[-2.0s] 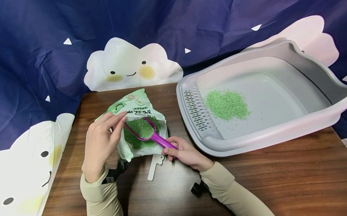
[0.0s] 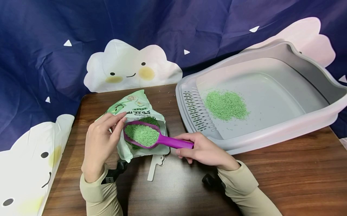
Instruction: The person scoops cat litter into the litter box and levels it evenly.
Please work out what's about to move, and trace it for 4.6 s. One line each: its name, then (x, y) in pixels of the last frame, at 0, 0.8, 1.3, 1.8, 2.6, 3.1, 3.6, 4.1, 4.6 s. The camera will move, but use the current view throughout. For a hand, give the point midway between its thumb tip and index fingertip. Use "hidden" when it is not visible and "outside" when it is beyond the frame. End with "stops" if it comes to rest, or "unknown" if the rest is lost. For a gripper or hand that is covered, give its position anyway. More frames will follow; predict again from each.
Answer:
purple plastic scoop: (155, 138) (164, 140) (171, 138) (176, 133) (196, 116) (215, 101) (224, 96) (231, 94) (231, 95)
right hand: (176, 148) (192, 149) (205, 150) (208, 144) (228, 129) (245, 119) (250, 114) (255, 113) (255, 112)

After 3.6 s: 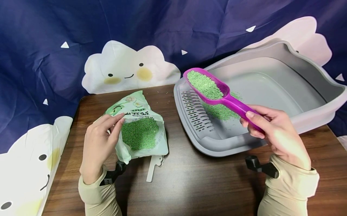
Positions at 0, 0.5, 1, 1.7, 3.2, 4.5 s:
purple plastic scoop: (222, 96) (228, 94) (229, 95) (240, 96) (251, 99) (256, 100)
right hand: (247, 114) (253, 112) (252, 112) (261, 111) (266, 111) (271, 112)

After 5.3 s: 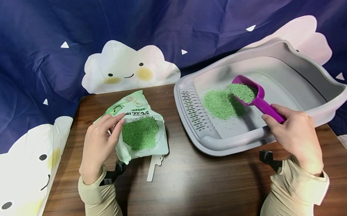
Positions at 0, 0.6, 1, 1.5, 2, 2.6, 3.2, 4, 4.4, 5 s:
purple plastic scoop: (255, 99) (256, 97) (257, 94) (262, 89) (248, 89) (239, 94) (227, 101) (200, 130) (185, 135) (167, 145)
right hand: (271, 110) (270, 108) (271, 106) (277, 103) (268, 104) (263, 109) (262, 115) (236, 135) (215, 140) (184, 156)

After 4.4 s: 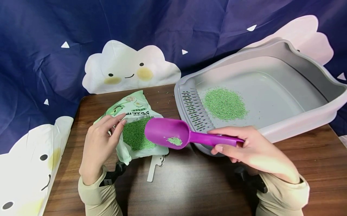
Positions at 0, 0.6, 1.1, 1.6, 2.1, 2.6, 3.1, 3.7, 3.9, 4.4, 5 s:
purple plastic scoop: (185, 136) (167, 145) (168, 146) (165, 146) (161, 145) (159, 144) (158, 143) (155, 141) (153, 139) (151, 138) (150, 138)
right hand: (216, 141) (184, 156) (178, 153) (181, 160) (180, 162) (177, 161) (176, 158) (173, 155) (171, 154) (168, 151) (163, 148)

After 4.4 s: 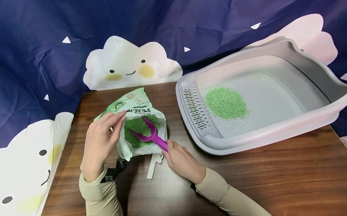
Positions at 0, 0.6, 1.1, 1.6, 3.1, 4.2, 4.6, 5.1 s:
purple plastic scoop: (152, 136) (151, 135) (149, 134) (148, 135) (157, 136) (164, 138) (168, 138) (174, 136)
right hand: (169, 149) (163, 146) (159, 145) (160, 145) (175, 149) (189, 148) (198, 150) (205, 147)

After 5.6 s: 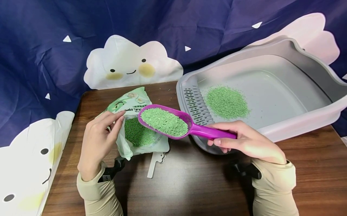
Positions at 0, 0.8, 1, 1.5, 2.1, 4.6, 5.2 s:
purple plastic scoop: (184, 127) (212, 105) (221, 100) (235, 97) (242, 97) (245, 108) (253, 100)
right hand: (214, 139) (238, 121) (246, 118) (256, 114) (261, 111) (260, 118) (271, 112)

